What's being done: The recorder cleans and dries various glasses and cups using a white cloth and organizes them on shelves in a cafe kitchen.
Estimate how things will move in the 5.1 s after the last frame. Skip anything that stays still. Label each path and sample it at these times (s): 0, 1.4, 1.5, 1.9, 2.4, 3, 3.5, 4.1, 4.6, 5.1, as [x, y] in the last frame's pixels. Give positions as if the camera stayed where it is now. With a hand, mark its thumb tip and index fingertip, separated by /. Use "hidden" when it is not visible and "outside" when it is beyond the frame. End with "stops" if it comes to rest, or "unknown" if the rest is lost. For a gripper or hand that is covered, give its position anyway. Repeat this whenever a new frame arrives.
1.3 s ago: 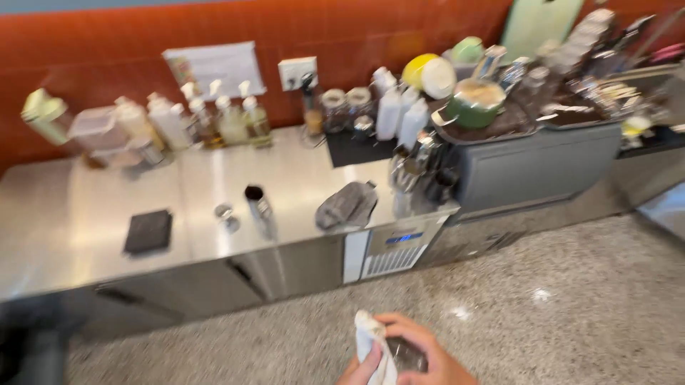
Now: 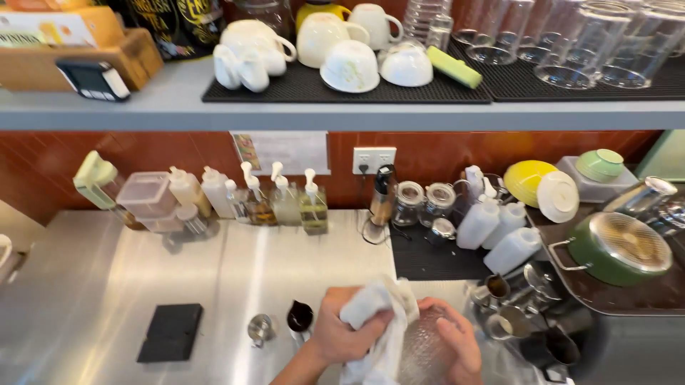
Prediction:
white cloth: [380, 326] [454, 59] [460, 67] [462, 82] [448, 75] [412, 56] [426, 80] [389, 73] [394, 115] [395, 110]
tall textured glass: [426, 348] outside [534, 5] [518, 33] [523, 32] [513, 37] [524, 37] [491, 40] [491, 36] [490, 33]
light green handled tool: [454, 66] [454, 66] [454, 66] [454, 66] [454, 66] [454, 66] [454, 66] [454, 66] [463, 94] [457, 103]
left hand: [388, 326]/[387, 319] outside [559, 7]/outside [540, 39]/[485, 3] [533, 46]/[497, 29] [468, 64]/[470, 37] [456, 64]/[467, 43] [420, 23]/outside [445, 100]/[450, 90] [447, 107]/[446, 103]
right hand: [439, 323]/[420, 306] [446, 110]/[457, 90] [467, 114]/[472, 96] [501, 90]/[531, 67] [490, 78]/[553, 28] [481, 77]/[541, 27] [494, 72]/[541, 31] [467, 76]/[509, 33] [468, 78]/[517, 30] [468, 76]/[514, 37]

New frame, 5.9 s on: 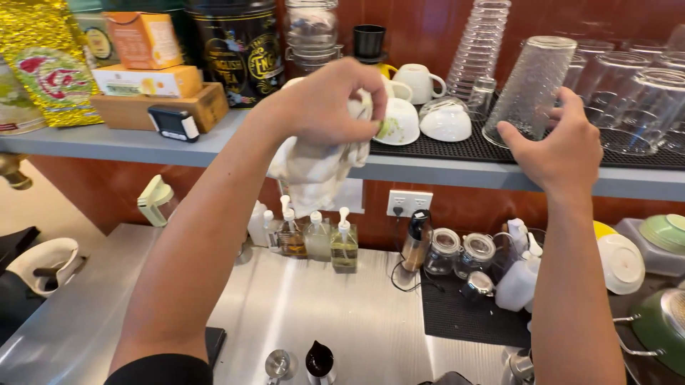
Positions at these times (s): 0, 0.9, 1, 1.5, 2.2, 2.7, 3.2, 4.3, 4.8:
white cloth: [319, 163] [313, 181] [316, 183] [324, 184] [330, 178] [332, 179] [305, 138] outside outside
tall textured glass: [531, 92] [520, 93] [517, 93] [506, 94] [500, 92] [497, 98] [497, 98] hidden hidden
light green handled tool: [381, 127] [360, 136] [360, 135] hidden hidden hidden [343, 127] hidden hidden
left hand: [378, 128]/[376, 119] [349, 145]/[351, 133] [348, 142]/[349, 132] [350, 138]/[344, 128] [354, 125]/[343, 108] [358, 123]/[346, 114] [329, 87]/[332, 84] outside outside
right hand: [503, 128]/[562, 91] [493, 130]/[548, 87] [492, 130]/[548, 86] [473, 130]/[534, 90] [462, 130]/[529, 92] [586, 154]/[574, 150] [563, 165]/[551, 166] outside outside

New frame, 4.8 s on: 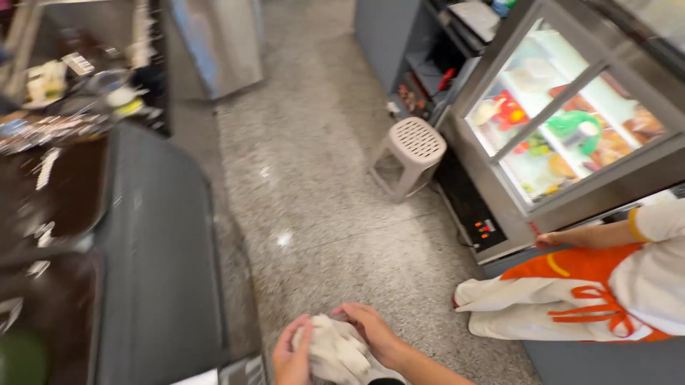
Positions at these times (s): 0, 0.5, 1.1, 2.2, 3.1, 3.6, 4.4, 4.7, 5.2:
white cloth: [337, 351] [317, 205] [283, 107] [210, 107] [176, 209] [77, 229] [14, 54] outside [24, 93]
small ribbed glass: hidden hidden hidden outside [13, 238] [24, 151] [61, 107] [67, 103] [78, 97]
left hand: [316, 327]/[311, 318] [296, 185]/[300, 180] [268, 97]/[270, 106] [199, 116]/[201, 113] [171, 232]/[163, 231] [93, 231]/[80, 235] [16, 47]/[10, 47] [23, 33]/[9, 32] [21, 95]/[27, 102]
right hand: [347, 305]/[336, 316] [318, 204]/[317, 196] [285, 97]/[282, 92] [193, 97]/[191, 104] [5, 229]/outside [34, 139]/outside [56, 85]/[65, 96] [68, 99]/[59, 112] [52, 94]/[67, 109]

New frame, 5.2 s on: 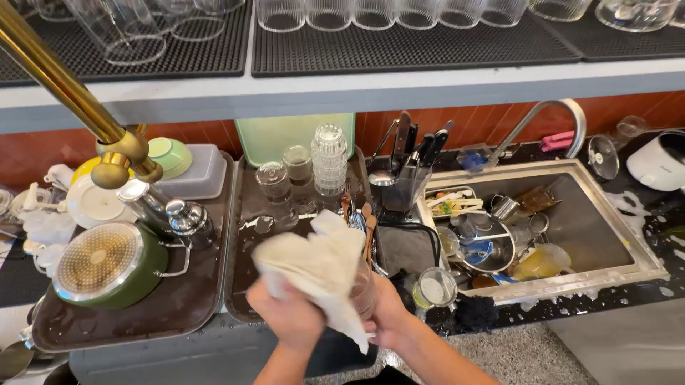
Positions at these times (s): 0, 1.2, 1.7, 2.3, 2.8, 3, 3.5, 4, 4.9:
white cloth: [319, 273] [334, 289] [321, 295] [134, 208] [256, 80] [262, 85] [258, 94] [255, 260] [250, 351]
small ribbed glass: [362, 291] [388, 301] [361, 234] [324, 140] [309, 22] [309, 27] [306, 23] [301, 38] [301, 38]
glass with brown sleeve: [274, 184] [274, 184] [274, 184] [274, 184] [274, 184] [274, 184] [274, 184] [279, 194] [290, 217]
left hand: [308, 277]/[312, 274] [317, 264]/[339, 260] [355, 320]/[339, 302] [285, 193]/[315, 123] [329, 16]/[281, 19] [336, 29]/[287, 22] [321, 49]/[274, 23] [292, 241]/[249, 174] [182, 362]/[222, 331]
right hand: [357, 269]/[335, 290] [365, 312]/[380, 264] [346, 255]/[335, 236] [338, 69]/[289, 81] [339, 4]/outside [336, 35]/[327, 15] [330, 37]/[331, 9] [297, 193]/[311, 187] [285, 220]/[298, 193]

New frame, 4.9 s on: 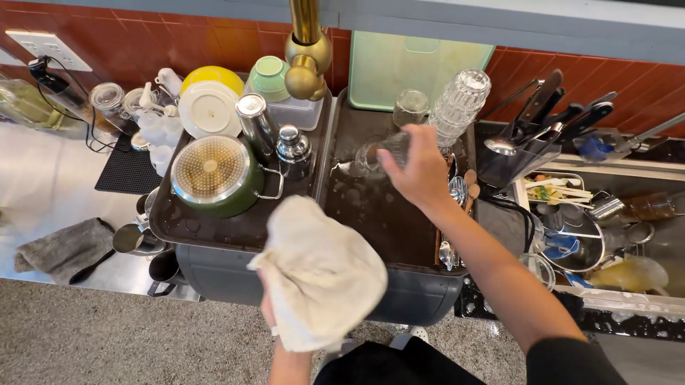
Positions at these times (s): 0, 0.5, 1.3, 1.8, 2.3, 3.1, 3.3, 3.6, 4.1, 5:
white cloth: [319, 273] [414, 216] [432, 230] [386, 227] [434, 257] [436, 308] [424, 254] [408, 251] [361, 277] [184, 2]
glass with brown sleeve: [385, 155] [460, 230] [444, 243] [462, 218] [462, 233] [473, 286] [475, 271] [476, 271] [468, 266] outside
left hand: [262, 265]/[294, 248] [428, 224]/[399, 198] [451, 223]/[435, 215] [435, 224]/[397, 187] [465, 274]/[438, 223] [432, 265]/[452, 259] [416, 264]/[421, 241] [402, 242]/[401, 232] [466, 300]/[448, 203] outside
right hand: [379, 157]/[401, 131] [485, 235]/[490, 209] [464, 229]/[442, 229] [481, 223]/[439, 218] [503, 239]/[499, 215] [510, 256]/[522, 284] [508, 249]/[513, 280] [520, 242]/[504, 263] [486, 194]/[453, 210] outside

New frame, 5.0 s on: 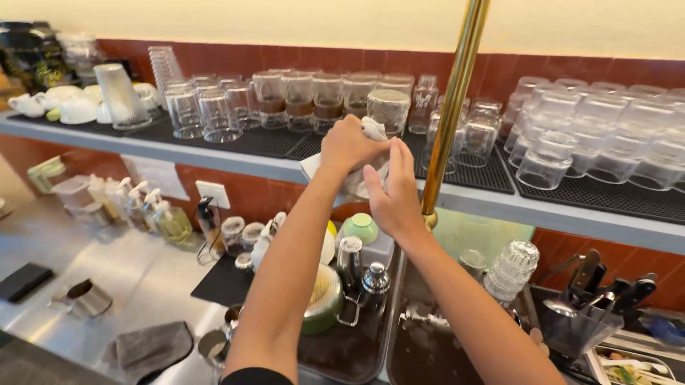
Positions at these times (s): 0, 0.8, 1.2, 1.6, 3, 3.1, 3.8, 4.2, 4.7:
white cloth: [348, 171] [342, 165] [326, 160] [331, 334] [454, 364] [479, 365] outside outside outside
short faceted glass: [519, 259] [519, 259] [519, 259] [519, 259] [495, 368] [513, 377] outside outside outside
left hand: [394, 142]/[362, 137] [387, 142]/[361, 133] [375, 138]/[349, 124] [308, 284]/[318, 277] [464, 353]/[460, 352] [491, 354]/[481, 348] outside/[532, 354] outside/[514, 368] outside
right hand: [369, 171]/[392, 139] [368, 144]/[379, 148] [357, 182]/[372, 147] [490, 330]/[485, 328] outside/[504, 338] outside/[522, 347] outside/[521, 380] outside/[487, 381] outside

